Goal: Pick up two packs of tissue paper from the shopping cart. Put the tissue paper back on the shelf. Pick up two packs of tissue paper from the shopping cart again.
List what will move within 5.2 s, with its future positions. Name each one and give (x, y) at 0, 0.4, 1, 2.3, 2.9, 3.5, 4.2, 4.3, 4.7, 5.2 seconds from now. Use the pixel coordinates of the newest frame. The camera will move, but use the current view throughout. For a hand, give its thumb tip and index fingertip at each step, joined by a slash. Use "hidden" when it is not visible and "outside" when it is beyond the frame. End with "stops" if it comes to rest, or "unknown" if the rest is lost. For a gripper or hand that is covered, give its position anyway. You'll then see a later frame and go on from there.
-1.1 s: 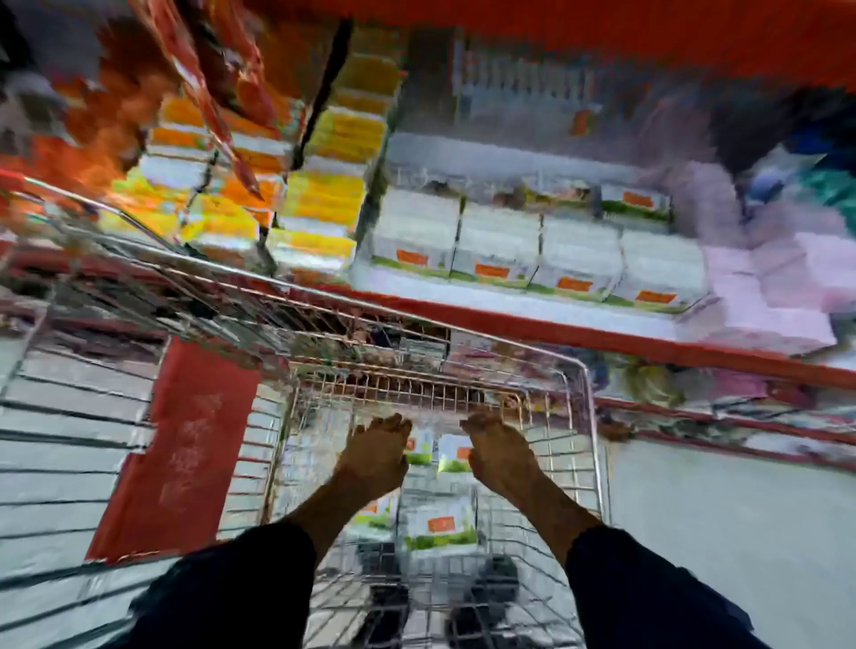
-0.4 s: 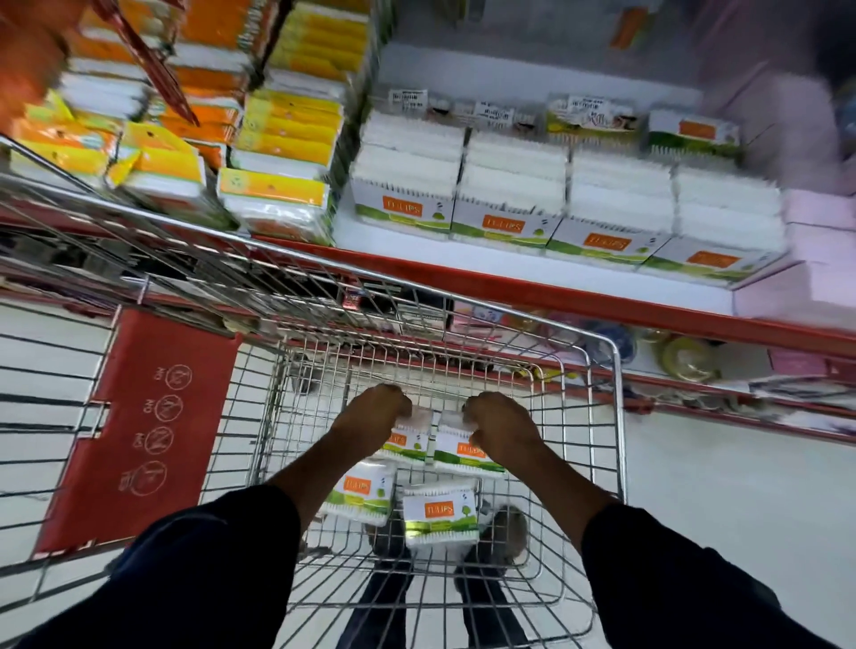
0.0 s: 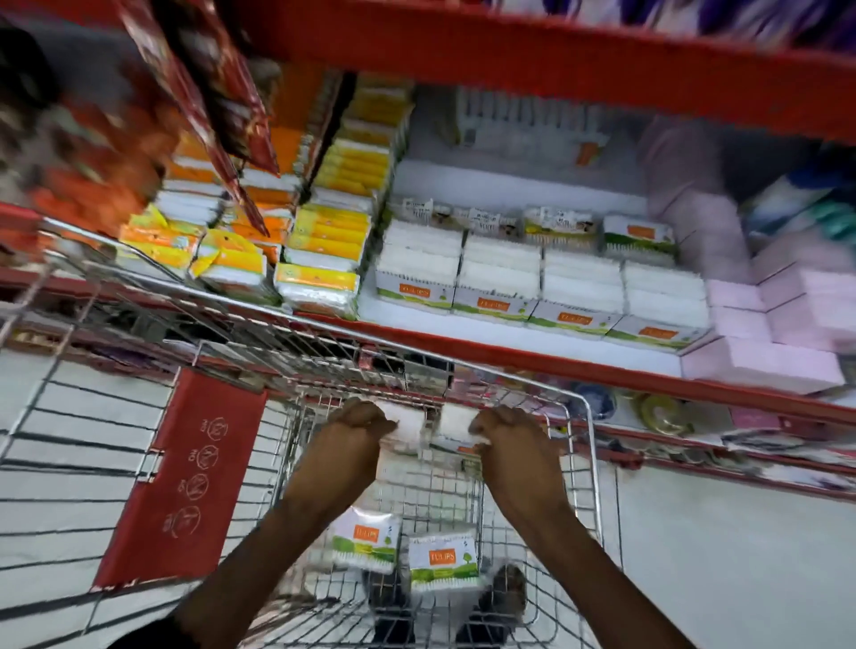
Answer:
white and green tissue pack: (397, 426) (414, 315) (425, 303) (409, 306) stops
white and green tissue pack: (461, 430) (503, 324) (491, 313) stops
white and green tissue pack: (365, 539) (365, 539) (365, 539) (365, 539) (377, 543) (392, 488) (630, 360) (655, 349) (668, 331) (659, 327)
white and green tissue pack: (443, 561) (443, 561) (443, 561) (443, 561) (434, 560) (447, 493) (682, 361) (698, 354) (684, 342) (666, 338)
left hand: (357, 454)/(389, 430) (380, 339)/(406, 314) (392, 313)/(422, 292) (405, 411)/(409, 358) (352, 539)/(376, 511) (357, 492)/(389, 477) (589, 376)/(598, 356) (603, 368)/(623, 344) (623, 343)/(645, 322) (622, 335)/(642, 315)
right hand: (490, 459)/(471, 437) (532, 359)/(519, 330) (520, 330)/(500, 308) (469, 411)/(464, 361) (452, 539)/(438, 524) (477, 519)/(457, 498) (720, 400)/(701, 364) (735, 387)/(717, 352) (726, 365)/(703, 337) (711, 365)/(690, 339)

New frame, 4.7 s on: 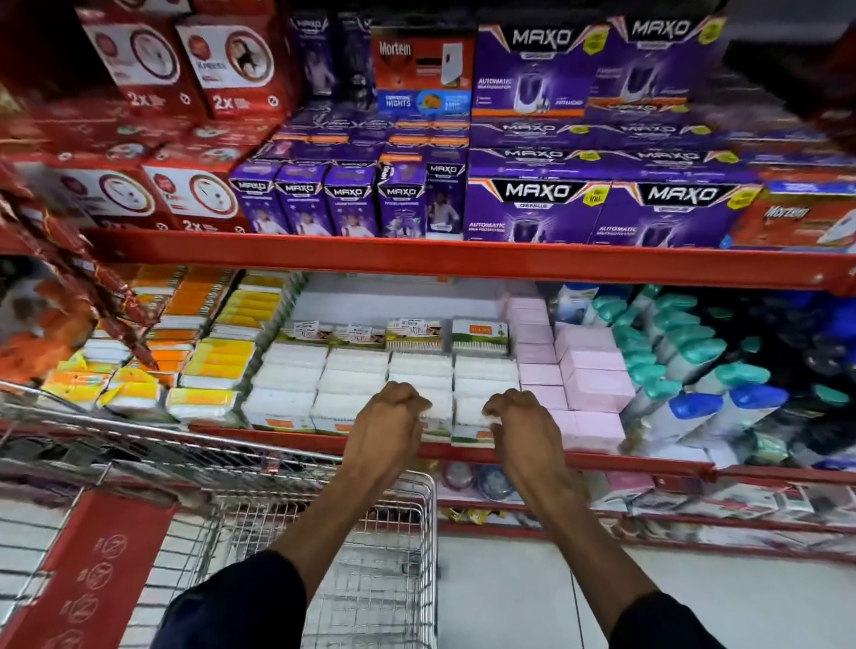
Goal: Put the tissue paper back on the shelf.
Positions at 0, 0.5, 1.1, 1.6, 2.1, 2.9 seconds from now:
white and green tissue pack: (427, 413) (433, 409) (432, 416) (429, 419) (410, 420) (410, 420)
white and green tissue pack: (477, 419) (479, 416) (478, 422) (477, 423) (498, 425) (498, 425)
left hand: (412, 425)/(429, 407) (420, 419)/(436, 401) (409, 435)/(431, 415) (407, 430)/(431, 411) (366, 438)/(382, 402) (274, 414)/(279, 386)
right hand: (508, 434)/(486, 413) (509, 435)/(488, 415) (507, 447)/(487, 421) (502, 442)/(479, 420) (446, 434)/(438, 401) (326, 413)/(318, 376)

